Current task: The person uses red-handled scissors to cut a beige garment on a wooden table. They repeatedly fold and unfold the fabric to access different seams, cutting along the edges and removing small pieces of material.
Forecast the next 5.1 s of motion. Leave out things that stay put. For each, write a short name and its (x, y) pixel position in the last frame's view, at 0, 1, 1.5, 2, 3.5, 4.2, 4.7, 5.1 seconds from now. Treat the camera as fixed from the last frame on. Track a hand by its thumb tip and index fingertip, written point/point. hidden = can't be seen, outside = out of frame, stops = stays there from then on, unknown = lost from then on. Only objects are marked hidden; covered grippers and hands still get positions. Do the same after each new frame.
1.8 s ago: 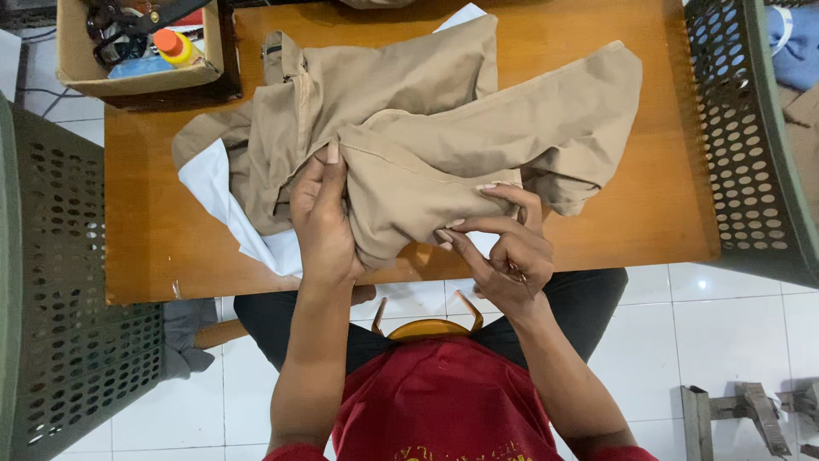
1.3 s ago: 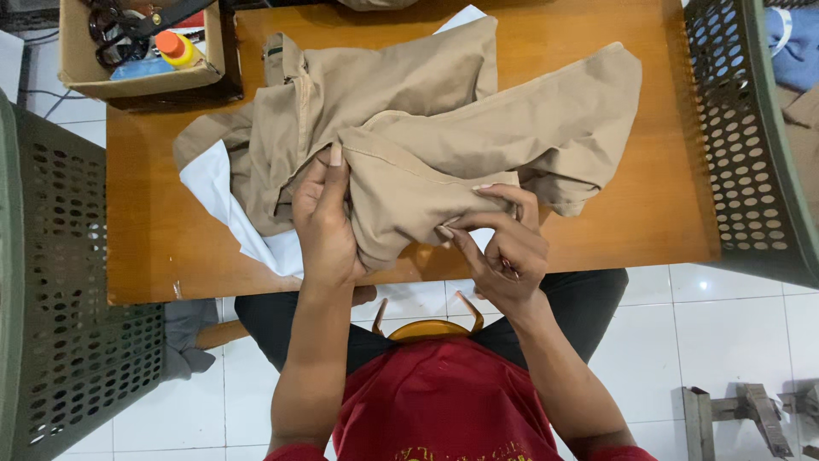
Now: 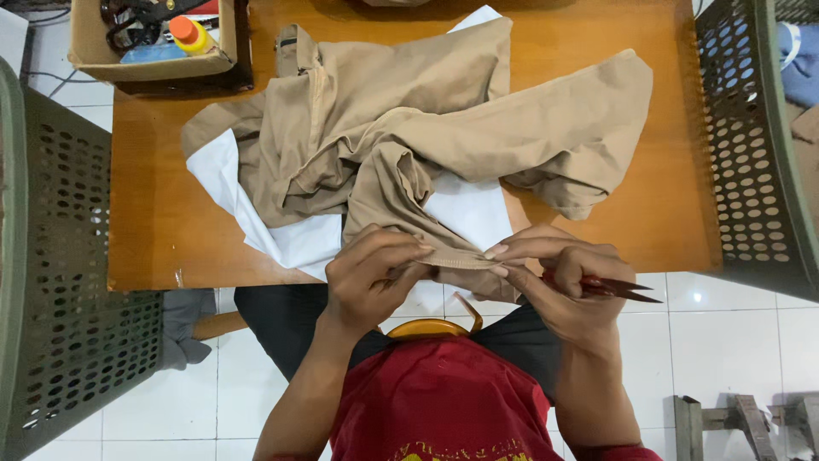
beige trousers with white pockets: (403, 141) (412, 151) (436, 150) (442, 149) (422, 154) (422, 156) (413, 149) (425, 165)
red-handled thread scissors: (601, 286) (781, 277) (797, 276) (810, 274) (773, 211) (637, 220) (534, 285) (637, 232)
left hand: (432, 251)/(432, 251) (332, 208)/(341, 197) (337, 195)/(338, 182) (235, 185)/(237, 185) (283, 212)/(264, 227) (370, 228)/(370, 230) (418, 257)/(408, 225) (381, 181)/(371, 180)
right hand: (490, 269)/(566, 314) (700, 192)/(738, 269) outside (784, 201)/(786, 266) (702, 185)/(743, 226) (588, 190)/(596, 170) (451, 288)/(528, 306) (532, 228)/(597, 258)

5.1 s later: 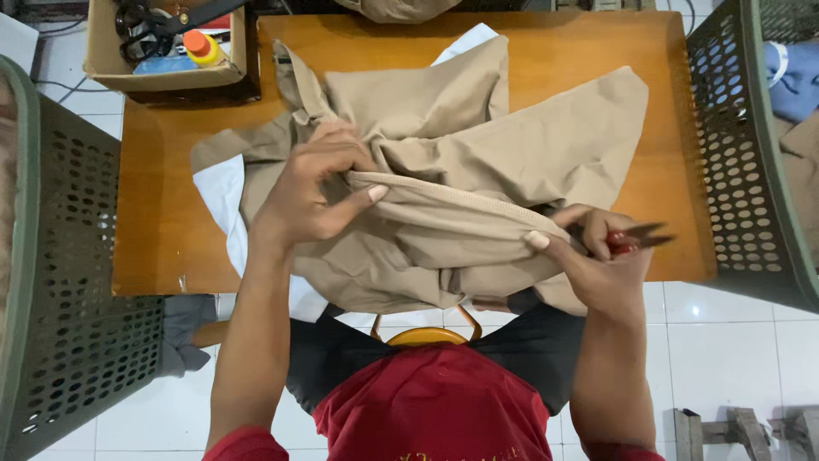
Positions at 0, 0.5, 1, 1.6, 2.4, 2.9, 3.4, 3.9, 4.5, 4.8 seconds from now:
beige trousers with white pockets: (429, 173) (436, 174) (436, 142) (433, 140) (429, 148) (425, 137) (425, 140) (421, 148) stops
red-handled thread scissors: (633, 239) (629, 160) (595, 30) (503, 180) (447, 226) (416, 207) (430, 208) (417, 227) (402, 250) (423, 245)
left hand: (386, 187)/(376, 187) (372, 172)/(347, 133) (376, 279)/(341, 222) (353, 221)/(358, 214) (325, 197)/(330, 209) (309, 185)/(325, 209) (309, 178)/(326, 193) (315, 166)/(327, 186) (319, 175)/(329, 192) (314, 169)/(323, 188)
right hand: (532, 235)/(595, 264) (544, 143)/(592, 167) (545, 32)/(586, 58) (453, 177)/(466, 167) (413, 205)/(414, 194) (385, 209)/(382, 200) (385, 219)/(387, 212) (422, 317)/(417, 323) (365, 234)/(357, 231) (415, 334)/(424, 320)

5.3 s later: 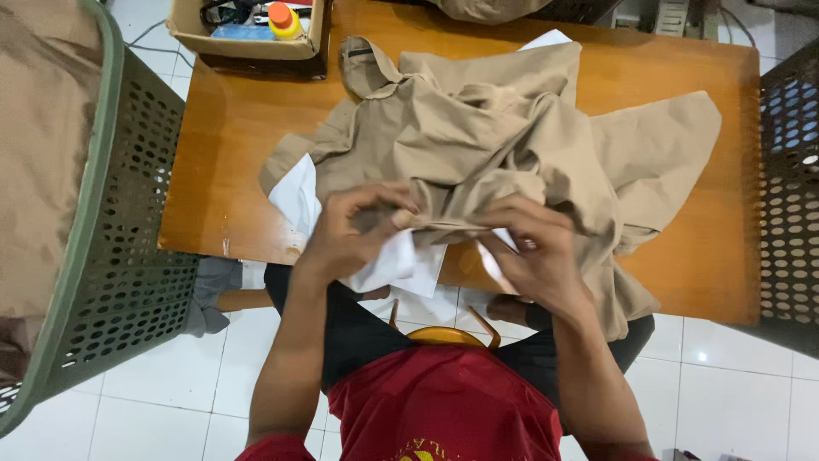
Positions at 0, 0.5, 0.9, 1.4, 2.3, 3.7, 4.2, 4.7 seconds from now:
beige trousers with white pockets: (489, 160) (505, 156) (504, 146) (507, 149) (514, 163) (521, 173) (518, 171) (515, 173)
red-handled thread scissors: (522, 242) (638, 229) (716, 201) (723, 201) (441, 336) (527, 228) (567, 203) (566, 191)
left hand: (414, 215)/(415, 210) (333, 176)/(322, 177) (283, 133)/(264, 119) (289, 151)/(281, 115) (357, 186)/(292, 116) (415, 258)/(390, 243) (405, 261)/(389, 221) (396, 254)/(369, 202)
right hand: (470, 228)/(471, 227) (589, 197)/(594, 195) (670, 165)/(679, 175) (674, 179)/(679, 179) (437, 304)/(419, 290) (486, 208)/(486, 214) (521, 191)/(525, 195) (523, 193)/(521, 204)

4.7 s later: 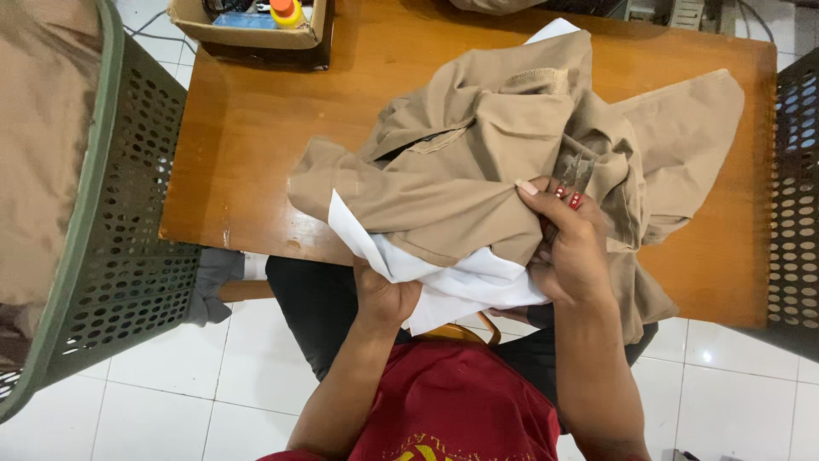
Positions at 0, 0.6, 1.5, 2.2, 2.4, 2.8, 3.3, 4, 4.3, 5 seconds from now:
beige trousers with white pockets: (518, 169) (526, 163) (531, 158) (524, 156) (525, 156) (525, 159) (535, 168) (540, 167) (541, 168) (548, 175)
red-handled thread scissors: (571, 188) (584, 231) (666, 149) (645, 228) (554, 228) (602, 224) (669, 218) (684, 194) (622, 257) (535, 275)
left hand: (395, 249)/(370, 195) (400, 188)/(364, 164) (381, 146)/(370, 150) (345, 138)/(333, 148) (339, 135)/(335, 146) (325, 140)/(305, 107) (394, 219)/(367, 165) (390, 217)/(384, 180) (419, 220)/(404, 196) (453, 246)/(451, 205)
right hand: (526, 189)/(524, 201) (528, 201)/(578, 160) (621, 134)/(629, 164) (632, 187)/(663, 165) (522, 194)/(545, 173) (559, 187)/(562, 192) (612, 187)/(611, 197) (627, 167)/(629, 175) (565, 210)/(585, 193) (500, 244)/(494, 236)

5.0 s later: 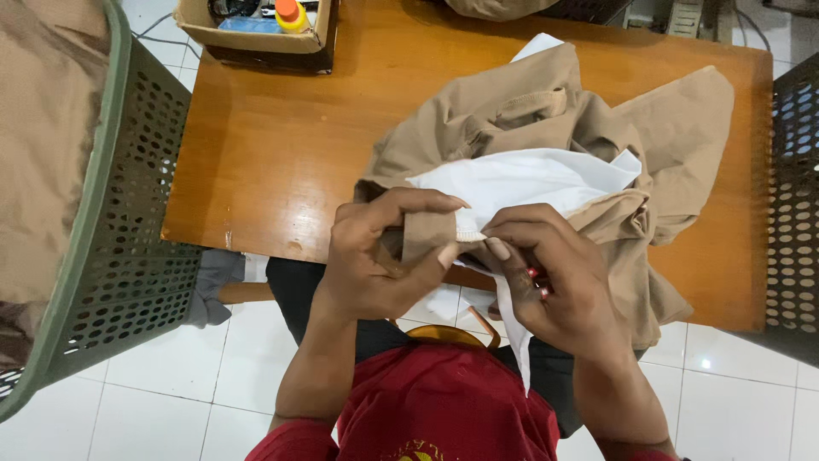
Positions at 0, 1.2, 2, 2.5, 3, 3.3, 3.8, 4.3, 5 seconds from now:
red-handled thread scissors: (535, 275) (519, 237) (484, 257) (484, 259) (485, 256) (509, 257) (489, 258) (487, 264) (486, 267)
left hand: (455, 246)/(452, 206) (463, 249)/(454, 251) (471, 261)/(463, 266) (469, 259)/(461, 266) (470, 260)/(462, 265) (454, 226)/(453, 232) (448, 210)/(456, 203) (445, 217)/(436, 187) (440, 225)/(428, 196)
right hand: (500, 245)/(495, 237) (530, 256)/(489, 207) (495, 254)/(479, 241) (493, 255)/(479, 247) (495, 254)/(482, 244) (515, 259)/(507, 232) (478, 253)/(485, 233) (477, 262)/(479, 247) (484, 264)/(480, 252)

